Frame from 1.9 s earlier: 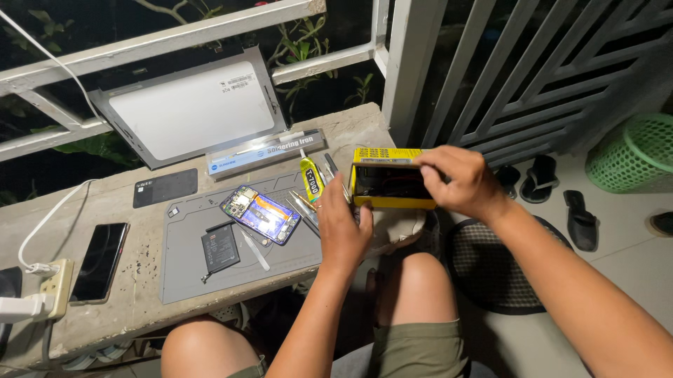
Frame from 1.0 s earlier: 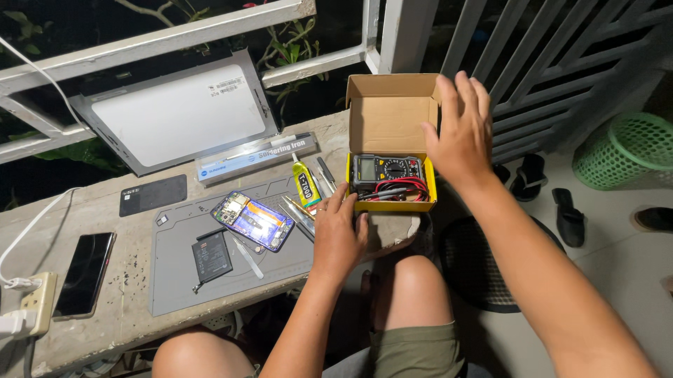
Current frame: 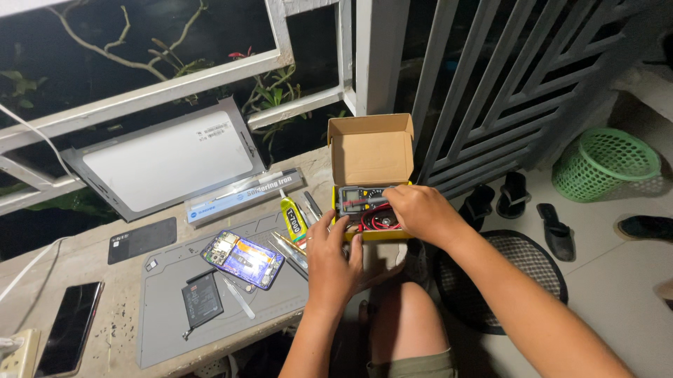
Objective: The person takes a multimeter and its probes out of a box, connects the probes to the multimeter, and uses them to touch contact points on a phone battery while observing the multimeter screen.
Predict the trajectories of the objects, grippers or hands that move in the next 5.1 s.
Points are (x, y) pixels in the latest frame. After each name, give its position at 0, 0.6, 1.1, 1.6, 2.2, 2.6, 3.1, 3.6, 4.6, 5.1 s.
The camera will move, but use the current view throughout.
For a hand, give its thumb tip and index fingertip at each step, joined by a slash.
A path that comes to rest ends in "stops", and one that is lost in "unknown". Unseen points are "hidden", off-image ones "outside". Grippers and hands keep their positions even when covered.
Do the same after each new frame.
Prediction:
red and black probe leads: (376, 215) (329, 239) (302, 288) (322, 278) outside outside outside outside (225, 377) outside
left hand: (360, 239)/(349, 218) (291, 221)/(311, 216) (187, 251)/(202, 271) (196, 263)/(220, 272) (183, 308)/(224, 327) outside outside outside outside outside
right hand: (393, 206)/(389, 203) (378, 223)/(365, 214) (383, 202)/(377, 200) (429, 225)/(432, 248) outside/(281, 362) outside outside (339, 296)/(329, 298) (344, 337)/(331, 321) (366, 297)/(362, 290)

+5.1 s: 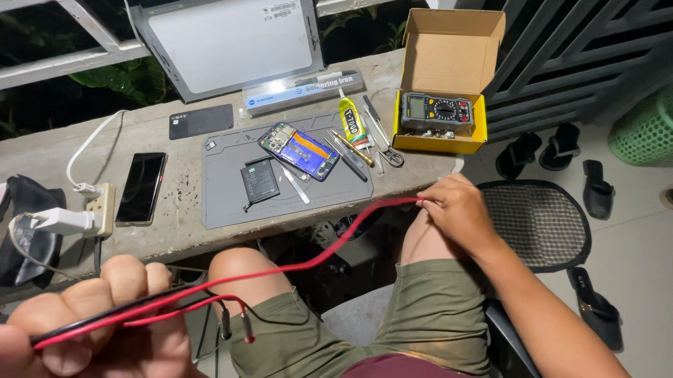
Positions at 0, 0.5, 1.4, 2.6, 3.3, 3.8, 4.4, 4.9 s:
red and black probe leads: (284, 268) (319, 214) (300, 207) (400, 192) (419, 192) (426, 193) (432, 200) (431, 199)
left hand: outside/(71, 371) (223, 252)/(253, 286) (79, 260)/(103, 300) (405, 193)/(411, 224) (433, 186)/(434, 204) (438, 197)/(444, 193) (439, 209)/(437, 190) (441, 209)/(437, 190)
right hand: (420, 202)/(417, 195) (367, 228)/(368, 230) (462, 184)/(441, 179) (460, 159)/(456, 158) (459, 144)/(436, 134) (481, 101)/(470, 109) (444, 134)/(435, 102) (440, 135)/(441, 106)

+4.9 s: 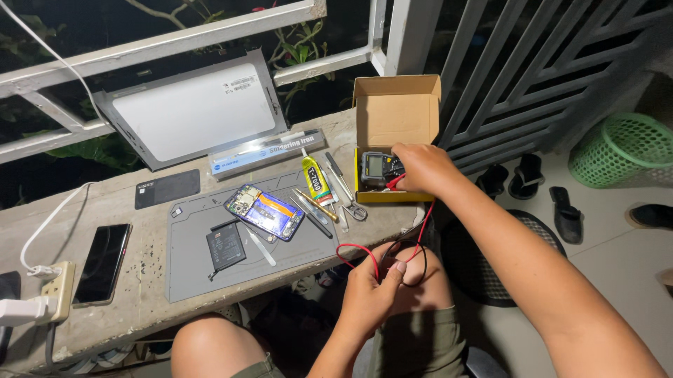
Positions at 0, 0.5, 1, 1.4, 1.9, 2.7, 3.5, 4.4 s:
grey digital multimeter: (394, 168) (393, 145) (389, 152) (298, 307) outside outside outside (252, 375)
red and black probe leads: (395, 250) (399, 260) (379, 271) (304, 372) outside outside outside outside
left hand: (401, 264)/(397, 243) (397, 289)/(386, 268) (360, 320)/(316, 281) (280, 361)/(291, 317) outside/(261, 348) outside/(254, 375) outside/(258, 369) outside/(269, 365)
right hand: (400, 185)/(398, 157) (395, 171)/(395, 134) (386, 181)/(395, 155) (309, 341)/(302, 289) outside/(264, 377) outside outside outside

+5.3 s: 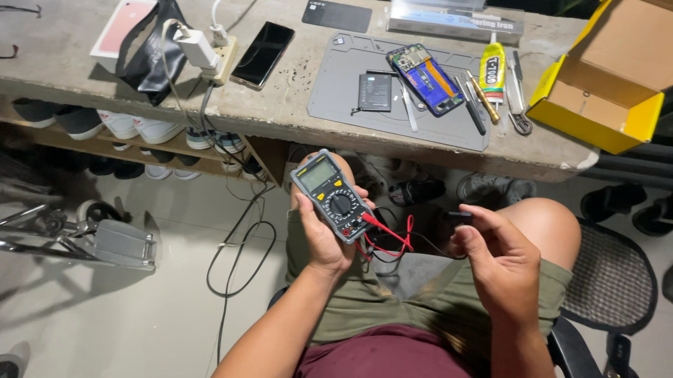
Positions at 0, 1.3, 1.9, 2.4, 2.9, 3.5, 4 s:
grey digital multimeter: (332, 196) (365, 201) (377, 159) (386, 160) (393, 161) (390, 162) (387, 163)
red and black probe leads: (391, 239) (404, 265) (411, 227) (418, 235) (415, 226) (415, 224) (415, 217)
left hand: (298, 195)/(354, 190) (381, 199)/(375, 218) (399, 157)/(414, 160) (383, 140)/(402, 134) (391, 146)/(425, 160) (393, 148)/(423, 162) (386, 144)/(416, 161)
right hand: (461, 230)/(466, 208) (485, 227)/(485, 209) (453, 221)/(453, 200) (437, 215)/(439, 200) (433, 208)/(436, 194) (424, 214)/(427, 200) (417, 214)/(417, 204)

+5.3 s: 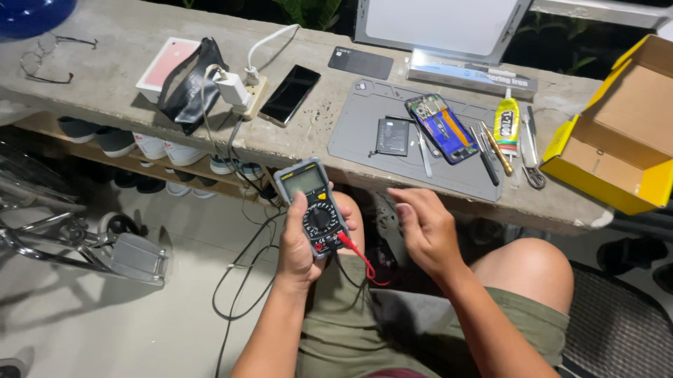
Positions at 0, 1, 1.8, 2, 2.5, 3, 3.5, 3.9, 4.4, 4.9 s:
grey digital multimeter: (313, 209) (285, 188) (292, 187) (296, 188) (298, 186) stops
red and black probe leads: (362, 268) (329, 243) (330, 241) stops
left hand: (301, 195)/(332, 188) (247, 179)/(307, 176) (258, 177)/(313, 169) (263, 177)/(317, 169) (265, 176)/(321, 170) (264, 171)/(321, 171) (269, 174)/(323, 172) stops
right hand: (406, 204)/(392, 190) (301, 170)/(296, 143) (299, 134)/(303, 116) (305, 126)/(310, 108) (308, 129)/(311, 110) (314, 157)/(314, 142) (320, 136)/(326, 128) (310, 136)/(310, 118) (327, 136)/(335, 122) (334, 121)/(348, 104)

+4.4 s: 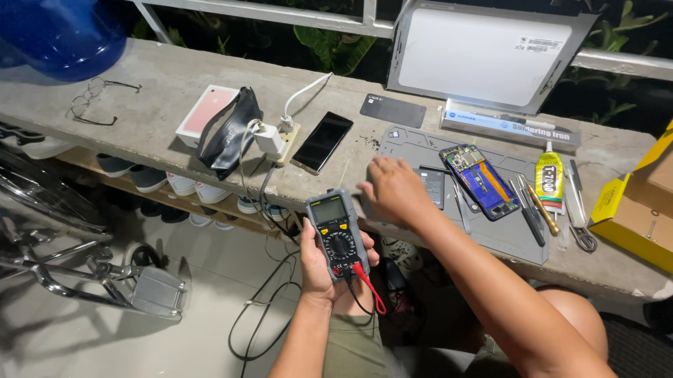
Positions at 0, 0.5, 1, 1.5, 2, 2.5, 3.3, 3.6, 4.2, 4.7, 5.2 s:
grey digital multimeter: (336, 234) (334, 234) (336, 238) (341, 240) (377, 182) (366, 189) stops
red and black probe leads: (370, 295) (367, 296) (370, 301) (377, 302) (392, 230) (381, 227) stops
left hand: (305, 223)/(358, 221) (303, 223)/(355, 221) (305, 225)/(357, 222) (314, 221)/(347, 212) (365, 163)/(379, 175) (352, 172)/(362, 181) (357, 173)/(367, 181) stops
right hand: (361, 185)/(367, 169) (367, 169)/(381, 150) (370, 203)/(361, 176) (374, 250)/(361, 235) (391, 240)/(400, 201) (377, 235)/(384, 202) stops

